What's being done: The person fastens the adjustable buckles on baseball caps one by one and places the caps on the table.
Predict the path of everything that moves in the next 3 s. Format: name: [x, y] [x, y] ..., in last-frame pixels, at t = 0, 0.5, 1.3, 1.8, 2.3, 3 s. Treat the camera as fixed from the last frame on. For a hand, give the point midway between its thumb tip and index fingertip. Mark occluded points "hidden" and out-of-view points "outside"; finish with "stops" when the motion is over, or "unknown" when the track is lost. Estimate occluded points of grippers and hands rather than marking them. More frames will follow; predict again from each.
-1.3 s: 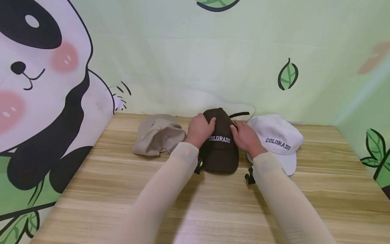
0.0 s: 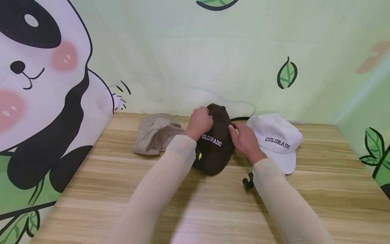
dark brown baseball cap: [216, 138] [215, 135] [218, 131] [219, 131] [218, 128] [221, 126]
left hand: [206, 119] [207, 112] [214, 110] [216, 110] [216, 106] [216, 105]
right hand: [225, 124] [230, 121] [239, 116] [248, 110] [250, 113] [244, 117]

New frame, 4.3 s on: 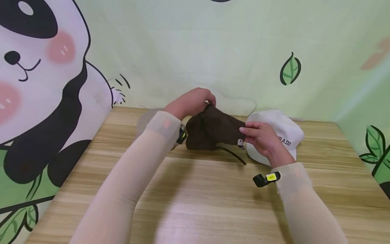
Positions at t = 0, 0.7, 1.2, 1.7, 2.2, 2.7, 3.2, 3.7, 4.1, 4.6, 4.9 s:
dark brown baseball cap: [215, 127] [212, 126] [211, 120] [211, 116] [213, 113] [212, 113] [214, 112] [215, 108] stops
left hand: [206, 108] [183, 111] [187, 145] [192, 137] [190, 129] [188, 127] [190, 126] stops
right hand: [235, 128] [233, 124] [233, 119] [236, 118] [236, 120] [236, 123] [240, 124] [238, 123] [235, 124] [232, 126] [232, 128]

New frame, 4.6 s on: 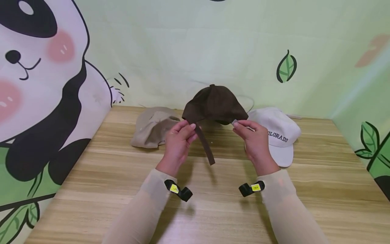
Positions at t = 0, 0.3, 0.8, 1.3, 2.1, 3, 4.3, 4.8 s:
right hand: [230, 123] [229, 126] [226, 128] [223, 129] stops

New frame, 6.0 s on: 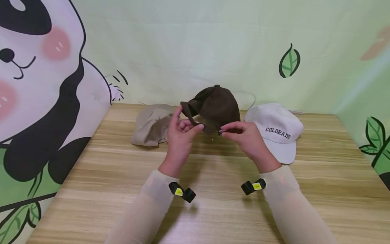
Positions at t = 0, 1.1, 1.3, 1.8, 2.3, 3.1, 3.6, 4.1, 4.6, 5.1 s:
left hand: [190, 115] [191, 115] [192, 115] [192, 116] [193, 117] [193, 118] [194, 119] [197, 120] stops

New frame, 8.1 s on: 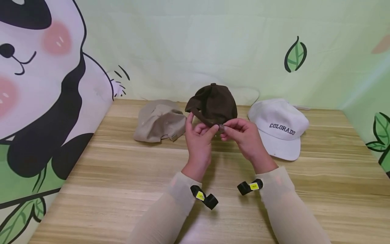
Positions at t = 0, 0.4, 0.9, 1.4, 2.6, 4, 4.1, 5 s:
left hand: [202, 117] [201, 116] [202, 119] [201, 118] [205, 120] [206, 122] stops

